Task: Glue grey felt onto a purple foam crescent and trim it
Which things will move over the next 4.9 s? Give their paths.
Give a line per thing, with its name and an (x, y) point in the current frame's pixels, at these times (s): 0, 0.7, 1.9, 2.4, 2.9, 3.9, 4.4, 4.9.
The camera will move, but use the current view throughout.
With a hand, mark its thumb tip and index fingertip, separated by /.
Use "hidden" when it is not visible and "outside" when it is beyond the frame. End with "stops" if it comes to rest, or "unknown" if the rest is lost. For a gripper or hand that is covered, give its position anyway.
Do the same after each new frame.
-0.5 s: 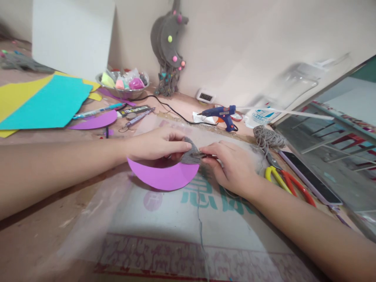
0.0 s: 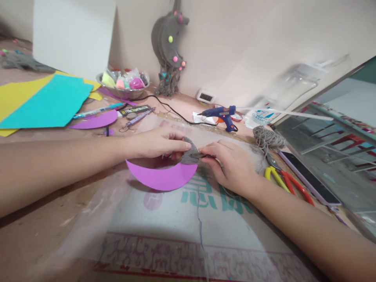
purple foam crescent with grey wrapped tip: (172, 178) (174, 178) (173, 176) (174, 178) (180, 177) (178, 178) stops
small dark thread snips: (203, 155) (205, 155) (203, 157) (204, 157) (215, 155) (214, 156) (218, 155) (206, 154)
right hand: (202, 157)/(200, 153) (205, 158)/(202, 153) (203, 160)/(200, 156) (204, 159)/(200, 155) (200, 156)/(202, 159) (199, 156)/(201, 161) (203, 155)/(203, 150) (204, 157)/(202, 150)

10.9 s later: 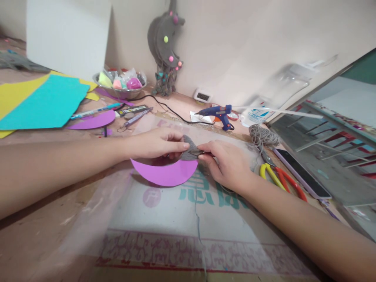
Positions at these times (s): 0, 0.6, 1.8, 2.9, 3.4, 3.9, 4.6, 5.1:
small dark thread snips: (201, 153) (199, 153) (199, 153) (200, 154) (199, 153) (216, 155) stops
right hand: (200, 155)/(198, 151) (199, 155)/(197, 151) (199, 155)/(197, 151) (199, 157)/(197, 152) (199, 156)/(197, 152) (198, 151)/(200, 158) (199, 156)/(202, 163) (200, 152)/(198, 158)

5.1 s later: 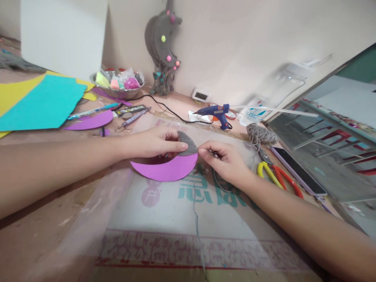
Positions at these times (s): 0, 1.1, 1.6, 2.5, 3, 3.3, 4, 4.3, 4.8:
purple foam crescent with grey wrapped tip: (173, 169) (175, 169) (173, 169) (178, 172) (176, 171) (175, 171) (173, 179) (172, 178) (172, 175)
left hand: (189, 148)/(176, 156) (189, 148)/(183, 153) (190, 148)/(180, 154) (189, 153)/(178, 157) (191, 150)/(176, 157) (190, 147)/(176, 157) (190, 153)/(178, 160) stops

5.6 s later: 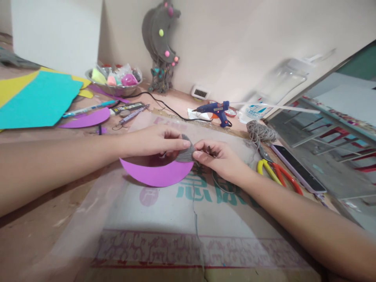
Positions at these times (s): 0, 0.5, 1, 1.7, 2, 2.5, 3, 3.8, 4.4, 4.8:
purple foam crescent with grey wrapped tip: (167, 175) (172, 184) (168, 175) (173, 175) (173, 176) (170, 172) (168, 174) stops
small dark thread snips: (211, 151) (208, 155) (209, 155) (211, 149) (213, 148) (203, 144) (197, 147) stops
left hand: (191, 146)/(176, 156) (183, 152)/(185, 155) (187, 150)/(179, 157) (184, 151)/(182, 155) (185, 151)/(179, 157) (180, 151)/(177, 156) (179, 153)/(174, 156) stops
right hand: (191, 153)/(193, 157) (190, 154)/(190, 159) (191, 154)/(192, 158) (194, 148)/(196, 154) (194, 150)/(196, 154) (202, 148)/(194, 136) (199, 150)/(192, 141) (197, 152)/(191, 144) (197, 152)/(191, 146) (197, 152)/(190, 147)

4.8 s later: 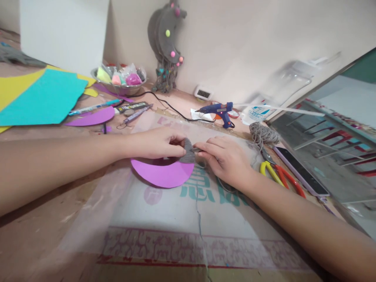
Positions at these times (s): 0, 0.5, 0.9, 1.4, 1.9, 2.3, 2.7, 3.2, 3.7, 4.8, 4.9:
purple foam crescent with grey wrapped tip: (171, 175) (175, 173) (175, 173) (177, 173) (177, 171) (176, 177) (177, 181) (176, 179) (176, 176) (174, 180) (175, 180)
small dark thread snips: (198, 150) (219, 151) (216, 150) (219, 149) (215, 150) (214, 152) stops
left hand: (182, 154)/(180, 157) (186, 153)/(182, 157) (193, 151)/(181, 157) (194, 152)/(181, 158) (196, 146)/(181, 155) (196, 145)/(184, 151) (195, 148)/(190, 153) (196, 145)/(184, 153) (192, 156)/(182, 158) (192, 149)/(181, 159) (192, 149)/(181, 159)
right hand: (201, 152)/(193, 147) (200, 150)/(200, 150) (196, 151)/(201, 159) (200, 152)/(202, 159) (196, 156)/(199, 158) (195, 157)/(198, 159) (194, 160)/(196, 160) (195, 158)/(197, 160) (194, 157)/(199, 161) (194, 158)/(195, 161) (194, 158)/(196, 162)

